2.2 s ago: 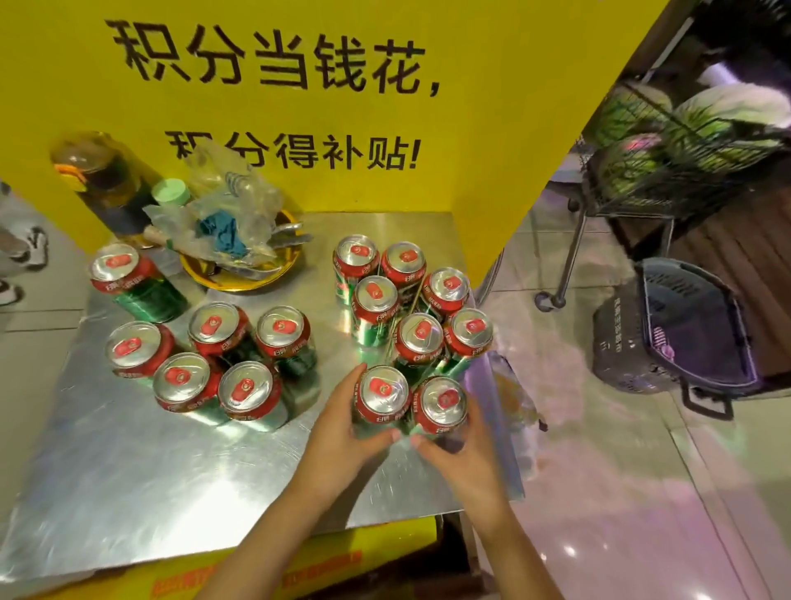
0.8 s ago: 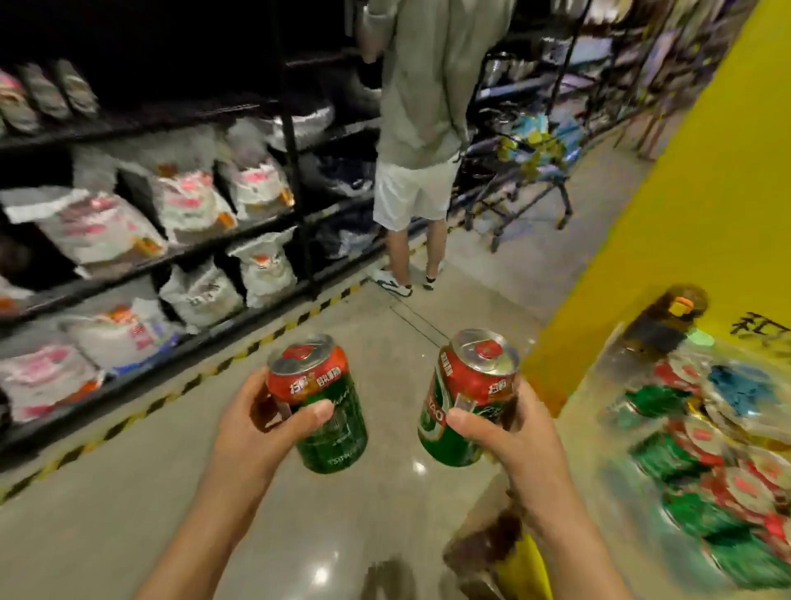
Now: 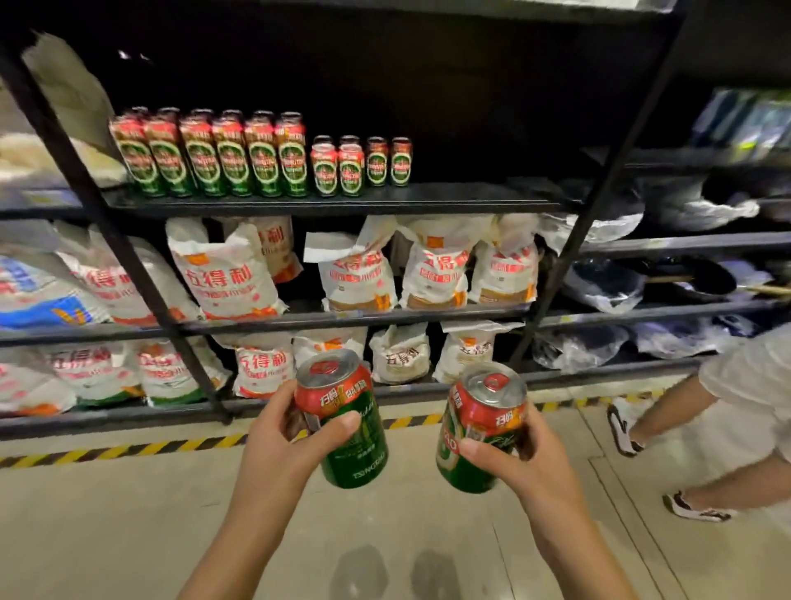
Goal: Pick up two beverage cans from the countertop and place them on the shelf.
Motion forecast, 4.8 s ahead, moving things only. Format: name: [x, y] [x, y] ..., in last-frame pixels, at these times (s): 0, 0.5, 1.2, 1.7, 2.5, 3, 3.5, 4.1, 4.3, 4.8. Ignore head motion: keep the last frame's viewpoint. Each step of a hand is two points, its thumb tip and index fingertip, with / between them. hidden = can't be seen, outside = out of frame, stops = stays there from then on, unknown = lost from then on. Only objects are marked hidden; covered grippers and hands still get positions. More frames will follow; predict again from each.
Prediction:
red and green Tsingtao beer can: [341, 417] [326, 238] [378, 153] [386, 144] [387, 138] [386, 154] stops
red and green Tsingtao beer can: [481, 427] [410, 223] [421, 156] [413, 144] [409, 147] [409, 150] stops
left hand: [357, 425]/[331, 373] [342, 257]/[318, 241] [387, 176]/[373, 161] [396, 163]/[377, 151] [397, 161]/[385, 145] [394, 181]/[370, 163] [394, 179]/[369, 167] stops
right hand: [468, 466]/[477, 395] [406, 259]/[415, 243] [415, 191]/[425, 178] [404, 173]/[409, 157] [401, 178]/[411, 159] [405, 174]/[411, 163] [401, 181]/[415, 161] stops

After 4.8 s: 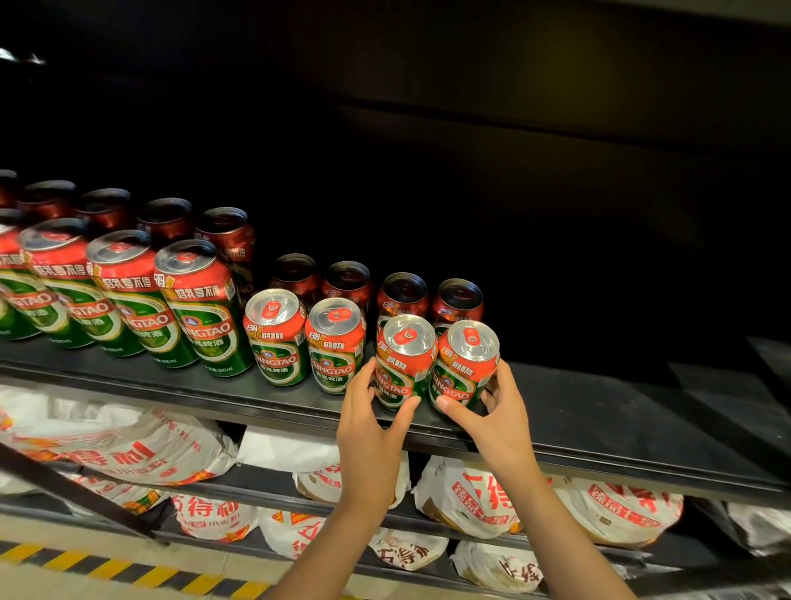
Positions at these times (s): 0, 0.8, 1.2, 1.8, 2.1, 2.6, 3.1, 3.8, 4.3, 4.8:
left hand: [417, 397]/[375, 355] [417, 397]/[371, 361] [417, 391]/[373, 361] [410, 386]/[366, 358] [403, 401]/[369, 364] [470, 574]/[481, 528] unknown
right hand: [437, 402]/[474, 351] [439, 400]/[468, 355] [437, 404]/[470, 355] [435, 401]/[464, 350] [439, 404]/[471, 350] outside unknown

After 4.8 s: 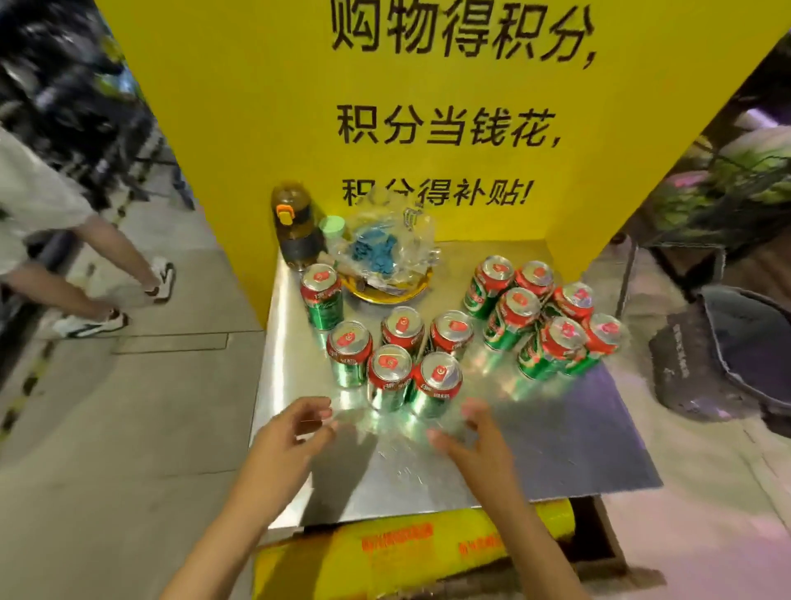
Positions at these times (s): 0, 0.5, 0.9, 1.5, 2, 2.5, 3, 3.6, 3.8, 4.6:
red and green Tsingtao beer can: [388, 377] [388, 377] [385, 374] [356, 410] [100, 556] outside outside hidden hidden outside
red and green Tsingtao beer can: [434, 385] [430, 379] [449, 398] [453, 401] [296, 438] outside outside outside outside outside
left hand: [337, 423]/[339, 406] [377, 423]/[363, 399] [424, 387]/[373, 365] [391, 417]/[340, 396] outside unknown
right hand: [424, 434]/[452, 404] [405, 398]/[447, 366] [428, 416]/[459, 381] [432, 422]/[459, 381] [239, 501]/[256, 428] outside outside unknown

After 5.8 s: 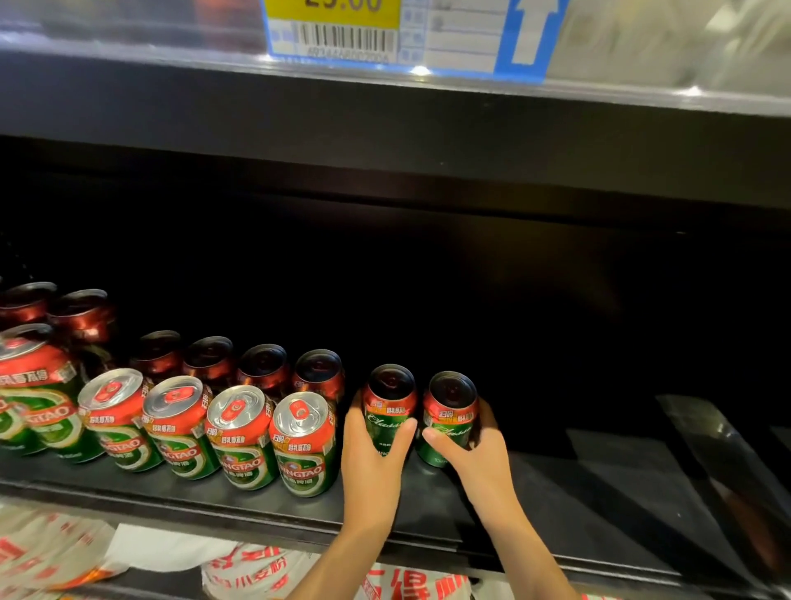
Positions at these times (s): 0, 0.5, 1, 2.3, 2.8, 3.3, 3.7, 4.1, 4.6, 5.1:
left hand: [413, 424]/[385, 408] [409, 427]/[377, 413] [414, 430]/[367, 407] [413, 436]/[379, 424] [418, 430]/[368, 410] [425, 435]/[377, 416] [413, 431]/[370, 408] [408, 429]/[368, 406] [419, 433]/[377, 410] [424, 432]/[379, 411]

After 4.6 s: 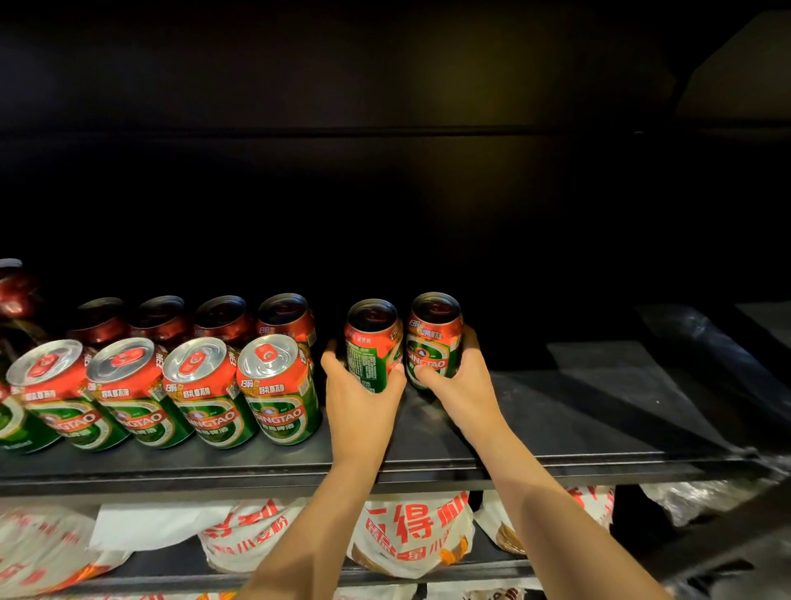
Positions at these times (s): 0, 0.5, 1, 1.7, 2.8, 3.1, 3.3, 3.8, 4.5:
red and green Tsingtao beer can: [434, 339] [435, 338] [434, 336] [424, 336] [407, 343] [404, 342] [404, 342] [400, 344] [394, 372]
left hand: [400, 364]/[354, 349] [405, 362]/[356, 350] [403, 363]/[364, 363] [388, 369]/[350, 358] [368, 376]/[327, 361] [372, 375]/[321, 356] [372, 376]/[318, 358] [379, 399]/[334, 375] outside
right hand: [410, 371]/[437, 328] [413, 367]/[437, 328] [417, 364]/[440, 330] [407, 367]/[428, 336] [404, 377]/[418, 346] [403, 378]/[421, 335] [404, 378]/[421, 334] [398, 383]/[417, 340] outside

